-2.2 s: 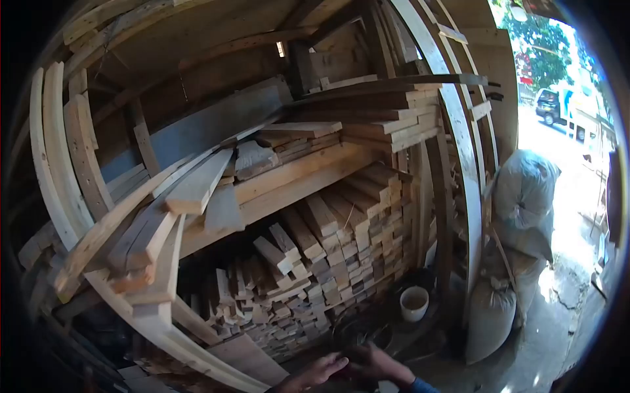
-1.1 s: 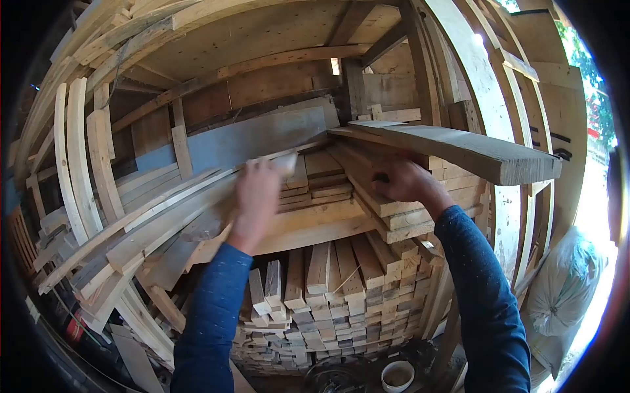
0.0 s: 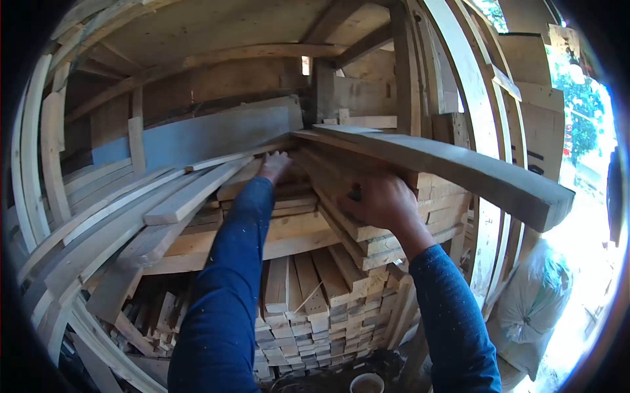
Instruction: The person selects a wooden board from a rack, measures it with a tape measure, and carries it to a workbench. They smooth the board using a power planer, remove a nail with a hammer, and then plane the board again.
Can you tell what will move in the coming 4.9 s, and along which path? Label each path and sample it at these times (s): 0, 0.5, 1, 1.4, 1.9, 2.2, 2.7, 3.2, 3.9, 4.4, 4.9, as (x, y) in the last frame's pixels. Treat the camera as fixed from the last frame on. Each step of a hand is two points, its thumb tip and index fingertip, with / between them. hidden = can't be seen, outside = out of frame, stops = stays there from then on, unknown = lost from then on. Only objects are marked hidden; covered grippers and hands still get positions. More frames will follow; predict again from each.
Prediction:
dark tape measure: (355, 193) (356, 191) (350, 199) (368, 270) outside outside hidden hidden hidden hidden hidden
dusty grey-brown wooden board: (258, 173) (287, 143) (214, 127) (171, 190) (251, 292) (279, 351) outside hidden outside outside hidden
left hand: (292, 169)/(289, 163) (286, 142)/(281, 141) (170, 80)/(158, 85) (60, 249)/(64, 248) outside outside unknown
right hand: (340, 200)/(357, 187) (342, 196)/(365, 193) (345, 211)/(358, 195) (351, 281)/(368, 241) outside outside unknown

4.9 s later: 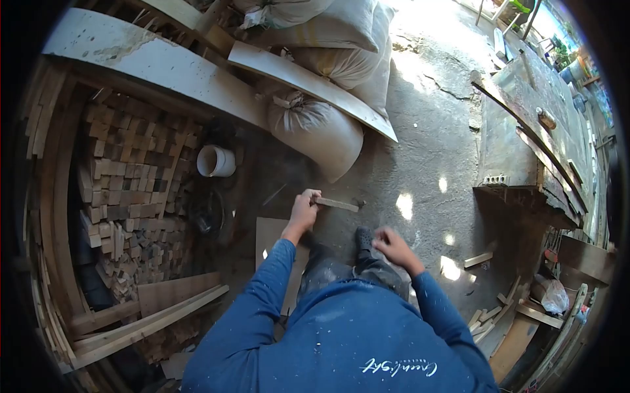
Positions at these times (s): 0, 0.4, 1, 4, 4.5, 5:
dark tape measure: (316, 238) (311, 236) (352, 225) hidden hidden hidden
dusty grey-brown wooden board: (336, 204) (309, 219) (315, 206) (305, 146) stops
left hand: (318, 203)/(317, 195) (301, 238)/(305, 235) (283, 203)/(285, 204) unknown
right hand: (374, 245)/(378, 236) (298, 242)/(308, 226) (349, 233)/(350, 220) unknown

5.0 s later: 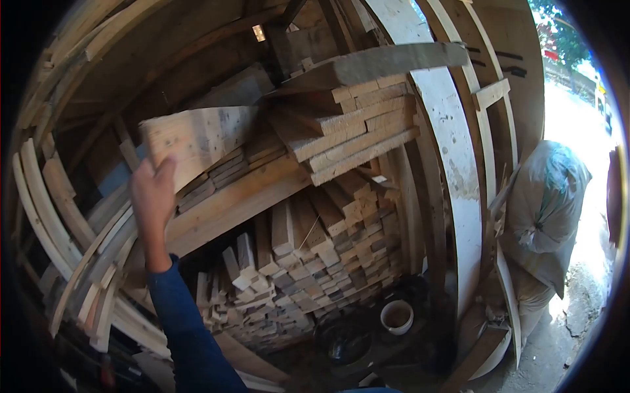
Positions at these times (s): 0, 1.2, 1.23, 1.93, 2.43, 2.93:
wooden board with dark stains and nail holes: hidden (315, 392) outside outside outside (481, 368)

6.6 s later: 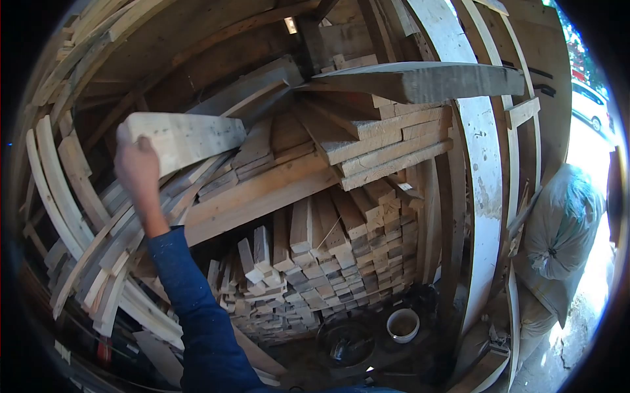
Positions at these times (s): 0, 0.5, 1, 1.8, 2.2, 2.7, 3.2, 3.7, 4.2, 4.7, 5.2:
dark tape measure: hidden hidden hidden (369, 390) (348, 388) outside outside outside outside hidden hidden
dusty grey-brown wooden board: (501, 356) (501, 356) (501, 356) (501, 356) (501, 356) (501, 356) (501, 356) (501, 356) (501, 356) (501, 356) outside
wooden board with dark stains and nail holes: (482, 371) (482, 371) (482, 371) (482, 371) (482, 371) (482, 371) (482, 371) (482, 371) (482, 371) (482, 371) outside
pale wooden board with a cracked end: hidden hidden hidden (280, 305) (288, 296) (373, 305) outside outside outside (494, 375) outside

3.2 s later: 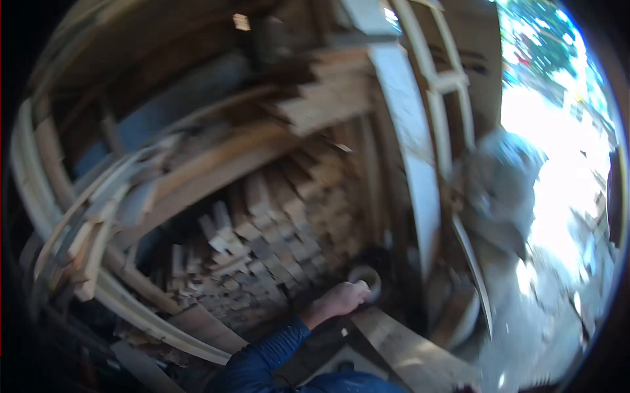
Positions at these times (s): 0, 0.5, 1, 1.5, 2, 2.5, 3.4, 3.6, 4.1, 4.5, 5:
dark tape measure: (433, 382) outside (447, 353) hidden hidden hidden hidden hidden hidden hidden hidden
dusty grey-brown wooden board: hidden (463, 288) (463, 288) (463, 288) (470, 331) (490, 373) hidden hidden hidden hidden hidden
wooden board with dark stains and nail holes: (453, 316) (453, 316) (453, 316) (453, 316) (460, 336) (480, 374) hidden hidden hidden hidden hidden
pale wooden board with a cracked end: (413, 356) (456, 387) (452, 345) (467, 307) (469, 332) (495, 377) hidden hidden hidden hidden hidden
left hand: (372, 307)/(366, 309) outside/(391, 389) (434, 359)/(429, 350) (453, 306)/(458, 287) (457, 321)/(468, 301) (495, 376)/(497, 369) unknown
right hand: (466, 387)/(449, 392) (463, 382)/(454, 388) (457, 336)/(450, 341) (464, 319)/(462, 327) outside outside unknown

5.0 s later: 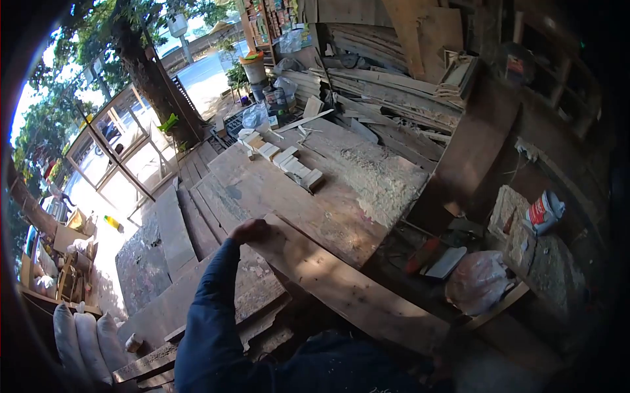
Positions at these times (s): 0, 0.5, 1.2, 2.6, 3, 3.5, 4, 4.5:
dusty grey-brown wooden board: (335, 293) (300, 265) (298, 273) (298, 273) (298, 273) (283, 258) (285, 255) (278, 255)
wooden board with dark stains and nail holes: (340, 286) (302, 249) (288, 242) (288, 242) (281, 238) (283, 238) (287, 239) (276, 244)
pale wooden board with a cracked end: (340, 286) (298, 243) (287, 240) (287, 240) (280, 236) (282, 236) (287, 237) (275, 242)
large worn plywood sheet: (187, 300) (187, 300) (196, 315) (196, 317) (187, 307) (142, 316) (117, 336) (131, 358)
thin grey plywood strip: (174, 231) (174, 231) (174, 231) (174, 231) (174, 231) (100, 240) (109, 267) (112, 277)
left hand: (263, 225)/(268, 228) (265, 216)/(255, 208) (271, 299)/(261, 294) (274, 318)/(261, 305) (234, 318)/(218, 301) (135, 322)/(126, 307) (101, 345)/(89, 326) (114, 354)/(105, 344)
right hand: (436, 348)/(426, 350) (371, 305)/(371, 309) (473, 251)/(468, 253) (412, 279)/(415, 265) (345, 274)/(353, 263) (348, 279)/(358, 265) (361, 267)/(353, 270) (345, 279)/(340, 283)

